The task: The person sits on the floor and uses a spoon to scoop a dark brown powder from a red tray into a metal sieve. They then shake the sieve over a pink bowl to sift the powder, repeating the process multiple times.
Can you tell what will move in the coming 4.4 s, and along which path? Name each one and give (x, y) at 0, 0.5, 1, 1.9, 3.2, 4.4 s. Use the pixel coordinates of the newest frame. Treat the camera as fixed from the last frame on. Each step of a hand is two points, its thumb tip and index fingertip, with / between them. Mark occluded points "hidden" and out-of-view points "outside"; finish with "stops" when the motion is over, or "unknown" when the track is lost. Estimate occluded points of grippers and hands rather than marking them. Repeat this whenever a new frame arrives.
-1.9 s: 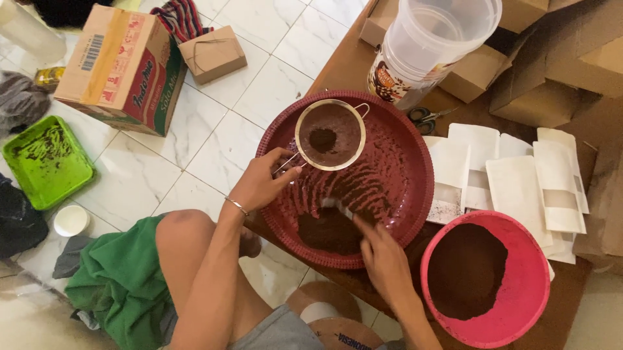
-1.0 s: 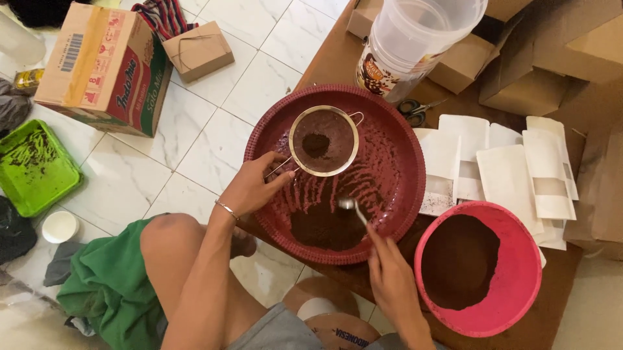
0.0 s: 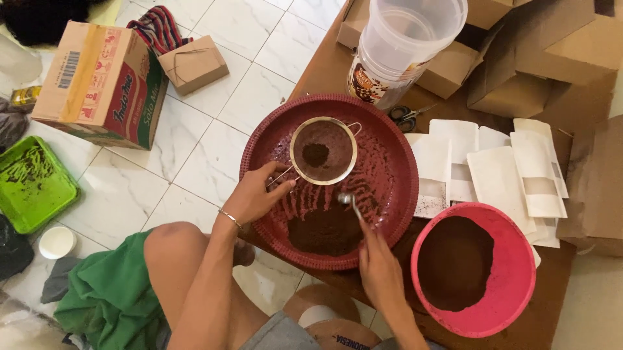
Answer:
metal mesh sieve: (323, 151) (331, 153) (328, 155) (340, 158) (441, 223) (563, 273)
metal spoon: (356, 211) (372, 195) (371, 256) (362, 244) (386, 274) (386, 274)
left hand: (291, 185)/(285, 170) (297, 187)/(293, 173) (296, 187)/(291, 168) (307, 192)/(303, 176) (385, 251)/(389, 218) (491, 268)/(493, 242)
right hand: (365, 251)/(364, 220) (372, 229)/(372, 204) (364, 284)/(373, 257) (355, 275)/(372, 254) (459, 338)/(466, 306) outside

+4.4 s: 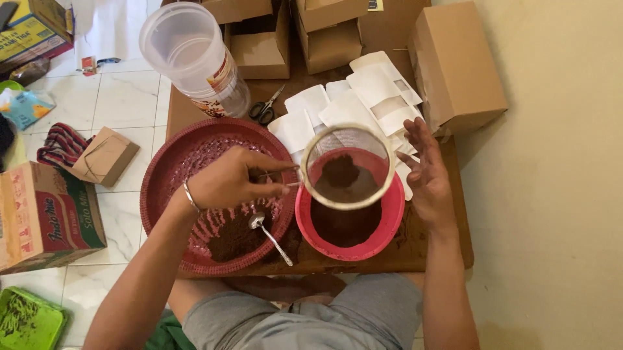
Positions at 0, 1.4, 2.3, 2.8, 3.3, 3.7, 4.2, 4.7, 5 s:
metal mesh sieve: (348, 166) (314, 183) (330, 178) (351, 166) (361, 174) (358, 180) (357, 168) (361, 179) (359, 168)
left hand: (283, 196)/(292, 174) (249, 202)/(259, 181) (264, 197)/(272, 176) (284, 185)/(290, 169) (298, 182)/(303, 164) (298, 184)/(305, 166) stops
right hand: (413, 177)/(418, 117) (373, 175)/(375, 112) (392, 184)/(393, 115) (415, 186)/(418, 117) (421, 182)/(424, 122) (422, 184)/(424, 122) (417, 179)/(424, 125) stops

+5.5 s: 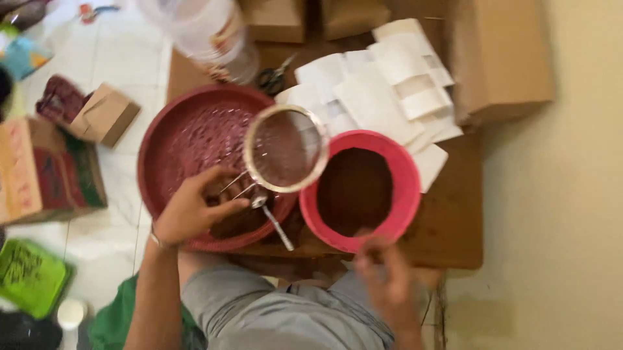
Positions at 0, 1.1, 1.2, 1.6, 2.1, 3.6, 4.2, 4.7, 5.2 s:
metal mesh sieve: (285, 148) (213, 198) (214, 197) (213, 198) (231, 198) (235, 201) (195, 192) (168, 163) (187, 157)
metal spoon: (274, 222) (276, 206) (275, 216) (276, 219) (235, 204) (241, 206) (256, 215) (216, 170) (227, 191)
left hand: (242, 206)/(242, 179) (214, 247)/(206, 236) (215, 246)/(207, 236) (214, 247)/(207, 235) (227, 247)/(219, 233) (226, 248)/(222, 235) (195, 242)/(191, 230) (178, 210)/(172, 200) (188, 203)/(183, 191)
right hand: (360, 261)/(358, 240) (291, 228)/(288, 212) (289, 233)/(286, 220) (294, 235)/(288, 222) (257, 227)/(249, 211) (263, 228)/(254, 212) (274, 240)/(271, 222) (238, 190)/(226, 172) (253, 208)/(242, 192)

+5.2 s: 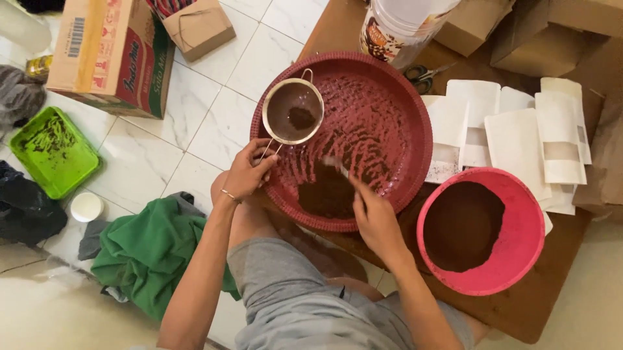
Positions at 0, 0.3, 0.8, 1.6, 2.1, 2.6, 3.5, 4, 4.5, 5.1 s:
metal spoon: (343, 170) (318, 161) (332, 155) (306, 164) (330, 157) (326, 198) (351, 163) (335, 194) (358, 160) (358, 165)
right hand: (359, 198)/(349, 175) (334, 191)/(324, 165) (344, 188)/(337, 163) (322, 196)/(314, 172) (341, 189)/(335, 164) (347, 225)/(334, 200) (367, 192)/(357, 168) (359, 211)/(344, 193) (365, 189)/(360, 164) (360, 197)/(359, 171)

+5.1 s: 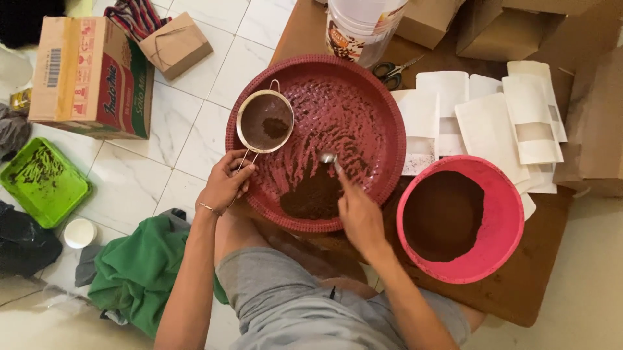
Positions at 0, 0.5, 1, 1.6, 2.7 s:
metal spoon: (336, 165) (352, 167) (363, 178) (369, 182) (349, 204)
right hand: (341, 197)/(338, 171) (358, 201)/(355, 176) (367, 213)/(365, 185) (366, 220)/(371, 193) (359, 239)/(356, 207)

